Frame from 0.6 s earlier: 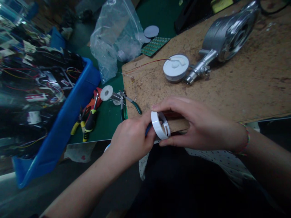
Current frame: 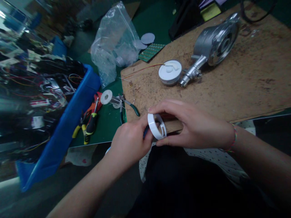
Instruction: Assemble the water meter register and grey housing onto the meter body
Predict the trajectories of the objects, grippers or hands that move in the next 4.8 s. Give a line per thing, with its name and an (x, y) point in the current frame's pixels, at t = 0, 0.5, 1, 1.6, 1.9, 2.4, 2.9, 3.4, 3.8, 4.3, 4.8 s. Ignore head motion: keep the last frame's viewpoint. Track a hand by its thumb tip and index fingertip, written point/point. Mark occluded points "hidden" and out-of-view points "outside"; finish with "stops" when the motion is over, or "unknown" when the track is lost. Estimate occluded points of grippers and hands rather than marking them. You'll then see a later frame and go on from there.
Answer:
white plastic ring: (157, 126) (157, 126) (156, 129) (152, 123) (157, 120) (157, 126) (159, 125) (144, 127) (146, 127) (142, 129) (145, 127)
blue-handled utility knife: (132, 139) (131, 140) (135, 140) (126, 146) (126, 145) (126, 147) (128, 145) (119, 135) (123, 138) (120, 139) (118, 139)
left hand: (152, 127)/(153, 121) (152, 128)/(153, 122) (149, 128)/(147, 128) (149, 133)/(154, 124) (150, 135)/(156, 124) (141, 128)/(144, 120) (139, 128)/(139, 129) (140, 127)/(145, 121) (142, 128)/(141, 122) (144, 125)/(137, 124) (143, 125)/(136, 125)
right hand: (159, 144)/(151, 119) (160, 143)/(151, 119) (160, 144)/(146, 118) (157, 140)/(143, 109) (159, 136)/(149, 106) (165, 144)/(150, 123) (168, 140)/(150, 117) (149, 144)/(133, 117) (151, 144)/(132, 122) (141, 144)/(131, 118) (144, 146)/(136, 117)

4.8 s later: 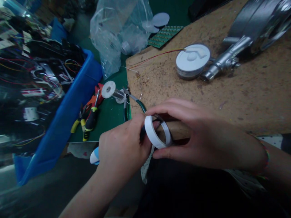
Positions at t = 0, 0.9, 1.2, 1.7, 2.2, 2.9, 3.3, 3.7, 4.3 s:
blue-handled utility knife: (121, 143) (129, 138) (128, 138) (124, 142) (121, 143) (127, 140) (123, 142) (122, 140) (125, 140)
right hand: (156, 156)/(147, 118) (158, 156)/(150, 123) (158, 155)/(149, 121) (158, 154)/(149, 121) (158, 155)/(150, 125) (159, 152)/(147, 124) (158, 152)/(149, 123) (159, 154)/(148, 122) (160, 155)/(151, 125)

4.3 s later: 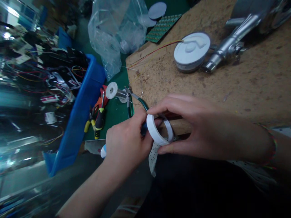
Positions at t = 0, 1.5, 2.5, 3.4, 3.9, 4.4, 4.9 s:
white plastic ring: (160, 130) (158, 132) (158, 132) (158, 131) (159, 130) (167, 135) (204, 115)
blue-handled utility knife: (130, 137) (128, 139) (131, 140) (132, 139) (135, 141) (129, 150) (108, 138)
left hand: (154, 123)/(146, 122) (157, 126)/(149, 121) (156, 127)/(153, 120) (157, 127)/(153, 121) (157, 131)/(157, 128) (145, 136)/(140, 142) (114, 123)/(116, 124)
right hand: (161, 150)/(151, 122) (160, 152)/(146, 123) (160, 148)/(145, 123) (161, 149)/(148, 123) (162, 152)/(150, 120) (173, 158)/(154, 128) (209, 143)/(193, 93)

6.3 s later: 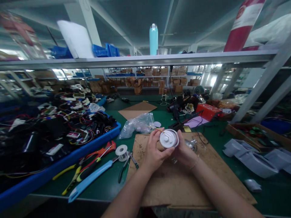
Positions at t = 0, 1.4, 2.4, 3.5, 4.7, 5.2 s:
white plastic ring: (171, 139) (167, 138) (163, 144) (161, 144) (164, 143) (162, 145)
round white meter register with wires: (167, 140) (164, 140) (163, 143) (161, 143) (164, 143) (162, 145)
left hand: (173, 148)/(164, 130) (169, 149)/(157, 129) (161, 141)/(158, 138) (157, 139)/(158, 135) (161, 142)/(160, 135) (159, 142)/(159, 138)
right hand: (178, 130)/(163, 132) (173, 138)/(165, 130) (166, 141)/(164, 137) (163, 144)/(162, 137) (165, 144)/(165, 132) (161, 143)/(159, 140)

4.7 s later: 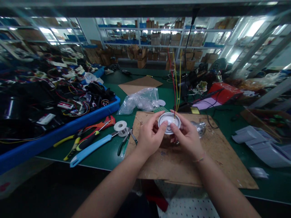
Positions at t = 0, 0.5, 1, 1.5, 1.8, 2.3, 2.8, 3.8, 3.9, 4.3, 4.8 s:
white plastic ring: (169, 124) (166, 125) (166, 126) (168, 129) (165, 142) (167, 130) (171, 123) (172, 126) (172, 126) (171, 126) (170, 132)
round white meter register with wires: (169, 123) (166, 125) (166, 125) (167, 129) (162, 142) (167, 129) (171, 122) (171, 126) (171, 126) (170, 126) (169, 131)
left hand: (167, 122)/(165, 114) (163, 121)/(164, 117) (164, 121)/(164, 117) (159, 114)/(162, 111) (158, 113)/(163, 112) (138, 109)/(146, 105) (150, 113)/(154, 109) (163, 123)/(162, 127) (164, 122)/(161, 126) (163, 119)/(160, 125) (168, 121)/(164, 121)
right hand: (171, 125)/(172, 111) (166, 123)/(164, 120) (166, 125)/(166, 118) (165, 133)/(166, 119) (159, 140)/(159, 137) (169, 129)/(166, 120) (179, 119)/(170, 116) (174, 126)/(172, 117) (174, 126)/(172, 117) (171, 129)/(171, 118) (181, 119)/(167, 121)

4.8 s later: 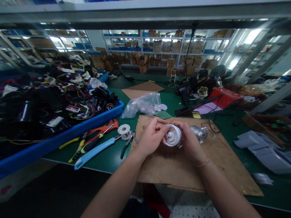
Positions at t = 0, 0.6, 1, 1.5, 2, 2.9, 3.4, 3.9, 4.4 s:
white plastic ring: (173, 136) (181, 135) (180, 150) (171, 131) (172, 136) (179, 131) (167, 127) (161, 124) (167, 153)
round white meter register with wires: (172, 135) (181, 134) (180, 149) (171, 131) (170, 129) (175, 128) (161, 126) (155, 123) (166, 149)
chrome water meter body: (198, 134) (198, 134) (198, 134) (198, 134) (198, 134) (198, 134) (198, 134) (191, 134) (176, 154)
left hand: (171, 125)/(167, 125) (181, 137)/(169, 117) (186, 157)/(185, 139) (177, 135)/(172, 123) (162, 132)/(170, 121) (177, 138)/(171, 118) (164, 125)/(158, 117) (157, 119)/(155, 117) (177, 158)/(160, 141)
right hand: (183, 123)/(170, 125) (189, 119)/(182, 123) (222, 120)/(210, 120) (262, 128)/(252, 120) (165, 147)/(172, 120) (171, 141)/(180, 118) (180, 141)/(188, 117) (190, 141)/(191, 129) (174, 156)/(178, 167)

